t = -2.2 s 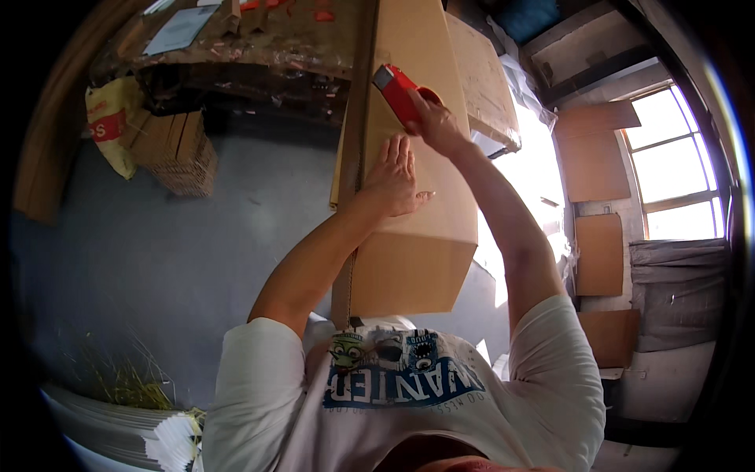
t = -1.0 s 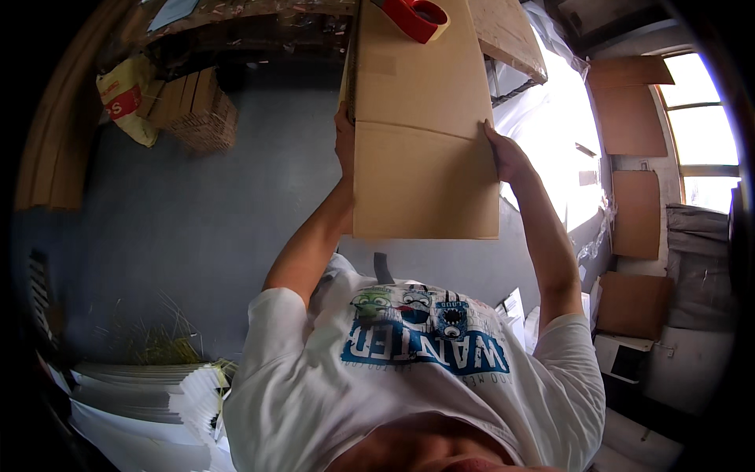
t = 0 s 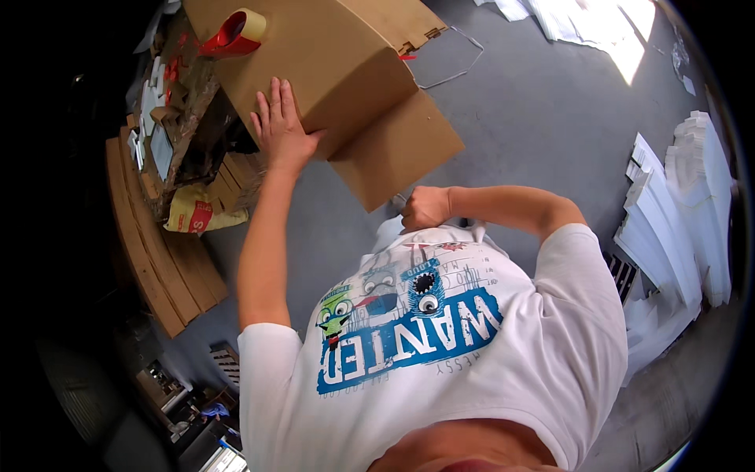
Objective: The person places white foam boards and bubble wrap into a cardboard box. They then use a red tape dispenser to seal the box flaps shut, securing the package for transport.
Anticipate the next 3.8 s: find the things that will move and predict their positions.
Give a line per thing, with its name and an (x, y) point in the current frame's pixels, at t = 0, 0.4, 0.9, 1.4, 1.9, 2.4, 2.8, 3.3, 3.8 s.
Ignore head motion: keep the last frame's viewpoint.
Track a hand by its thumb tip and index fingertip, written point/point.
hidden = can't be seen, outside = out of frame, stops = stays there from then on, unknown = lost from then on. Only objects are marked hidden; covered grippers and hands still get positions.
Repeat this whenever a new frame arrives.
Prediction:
red tape dispenser: (234, 35) (234, 35) (234, 35) (234, 35) (248, 24) (372, 111) (392, 153) (458, 156) (470, 91)
long cardboard box: (307, 53) (314, 54) (317, 60) (289, 41) (278, 37) stops
left hand: (322, 129)/(284, 82) (325, 125)/(288, 80) (324, 121)/(287, 79) (324, 127)/(301, 73) (333, 125)/(320, 80) (331, 110)/(284, 66) (332, 119)/(316, 78) (387, 146)/(393, 128) (399, 33)/(392, 37)
right hand: (406, 219)/(409, 212) (363, 146)/(374, 147) (402, 150)/(399, 144) (340, 125)/(344, 123) (240, 37)/(243, 19) (335, 114)/(344, 64) (353, 151)/(354, 123) (449, 174)/(444, 141) (475, 70)/(459, 59)

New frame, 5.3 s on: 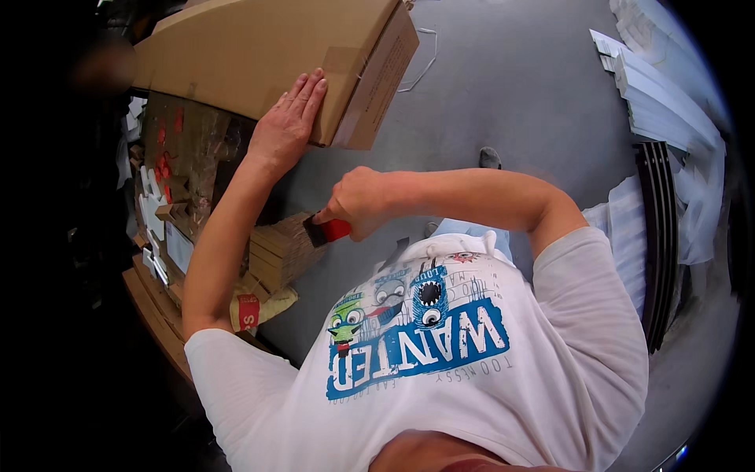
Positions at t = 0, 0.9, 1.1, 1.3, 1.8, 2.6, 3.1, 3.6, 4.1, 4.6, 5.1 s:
red tape dispenser: (334, 228) (541, 84) (536, 72) (548, 52) (450, 8) (383, 111) (271, 133) (335, 60) outside (436, 30) (503, 55)
left hand: (323, 149)/(322, 84) (417, 22)/(386, 26) (412, 3)/(379, 14) (359, 10)/(319, 7) (273, 173)/(286, 147) (342, 172)/(368, 135) (356, 175)/(362, 168) (341, 166)/(337, 177) (307, 129)/(275, 143) (400, 55)/(385, 39) (407, 75)/(402, 58)
right hand: (358, 230)/(329, 214) (544, 90)/(530, 60) (539, 80)/(523, 47) (552, 60)/(534, 22) (474, 14)/outside (418, 85)/(361, 122) (291, 106)/(264, 157) (346, 38)/(312, 77) outside (457, 27)/(422, 33) (512, 60)/(500, 57)

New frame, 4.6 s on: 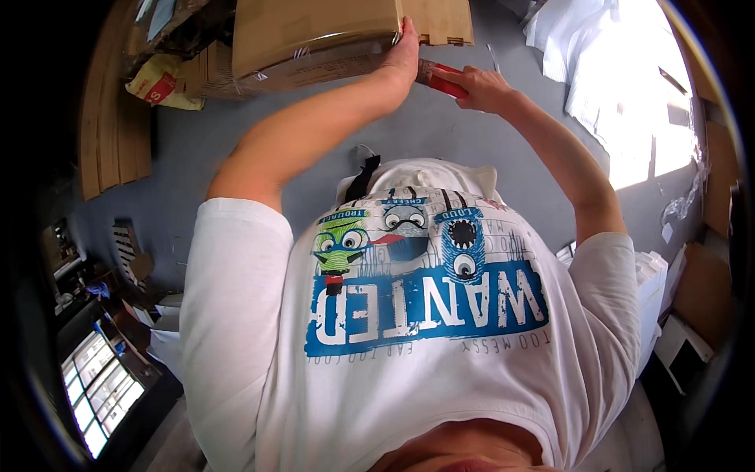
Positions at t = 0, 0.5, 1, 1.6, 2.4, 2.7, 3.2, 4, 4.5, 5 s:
red tape dispenser: (446, 80) (476, 151) (540, 264) (517, 175) outside outside outside outside stops
long cardboard box: (316, 29) (316, 29) (316, 29) (316, 29) (375, 28) outside stops
left hand: (384, 64)/(398, 43) (387, 77)/(402, 64) (410, 93)/(428, 78) (308, 60)/(275, 8) (317, 78)/(334, 73) (265, 88)/(272, 102) (197, 90)/(202, 93) (198, 59)/(201, 63) (224, 57)/(221, 60) (218, 37)/(219, 42)
right hand: (462, 99)/(434, 70) (473, 161)/(473, 149) (539, 251)/(551, 248) (515, 176)/(526, 158) unknown

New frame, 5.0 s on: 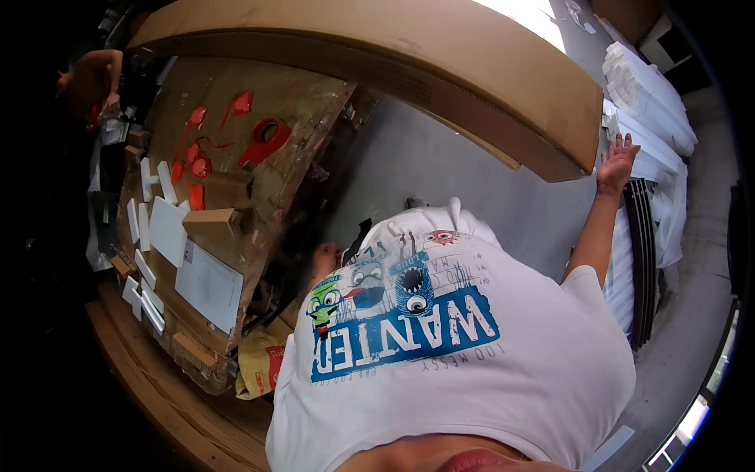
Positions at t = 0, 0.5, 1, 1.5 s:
left hand: (334, 242)/(337, 247) (368, 277)/(370, 282) (353, 249)/(356, 252) (373, 245)/(375, 249)
right hand: (633, 145)/(621, 132) (410, 61)/(403, 22) (300, 56)/(289, 51) (231, 30)/(225, 17)

